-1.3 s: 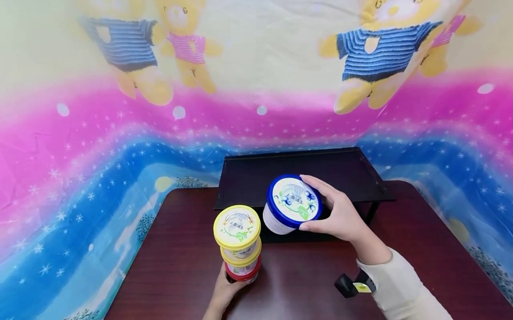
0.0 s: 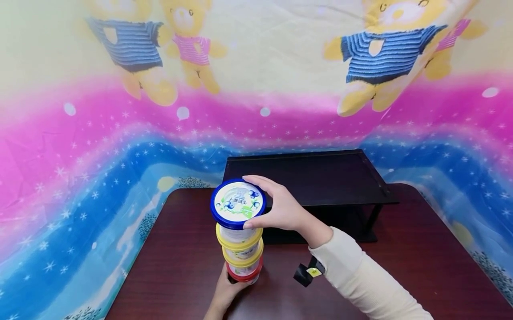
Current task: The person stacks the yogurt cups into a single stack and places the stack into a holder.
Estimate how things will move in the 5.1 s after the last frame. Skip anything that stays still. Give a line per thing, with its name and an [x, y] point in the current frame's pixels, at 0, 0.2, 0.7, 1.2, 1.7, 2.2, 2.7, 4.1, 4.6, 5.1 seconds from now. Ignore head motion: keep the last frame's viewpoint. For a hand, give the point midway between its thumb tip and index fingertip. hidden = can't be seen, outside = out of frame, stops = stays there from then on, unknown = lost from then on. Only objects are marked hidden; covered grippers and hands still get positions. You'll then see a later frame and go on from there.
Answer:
blue-lidded yogurt cup: [239, 210] [237, 211] [237, 210] [237, 210] [237, 213] [236, 214] [235, 215] [242, 211] [255, 192] [268, 157]
stack of yellow- and red-lidded yogurt cups: [241, 253] [241, 254] [242, 254] [242, 254] [241, 253] [241, 254] [241, 254] [246, 252] [259, 242] [271, 217]
left hand: [246, 268] [246, 268] [246, 268] [247, 268] [246, 267] [247, 267] [247, 268] [252, 266] [263, 258] [273, 237]
right hand: [245, 199] [243, 199] [243, 197] [246, 195] [267, 193] [322, 191] [377, 191] [392, 199] [392, 200] [390, 194]

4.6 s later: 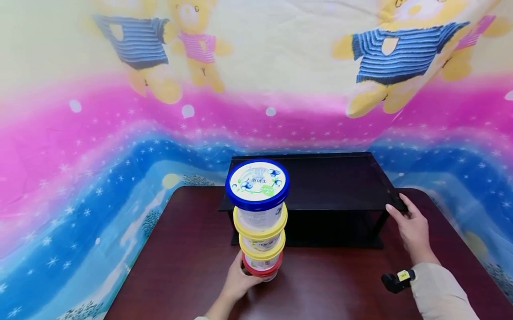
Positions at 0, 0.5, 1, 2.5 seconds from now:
blue-lidded yogurt cup: [258, 194] [273, 158] [277, 110] hidden
stack of yellow- and red-lidded yogurt cups: [261, 244] [274, 220] [279, 189] hidden
left hand: [264, 261] [275, 242] [279, 217] unknown

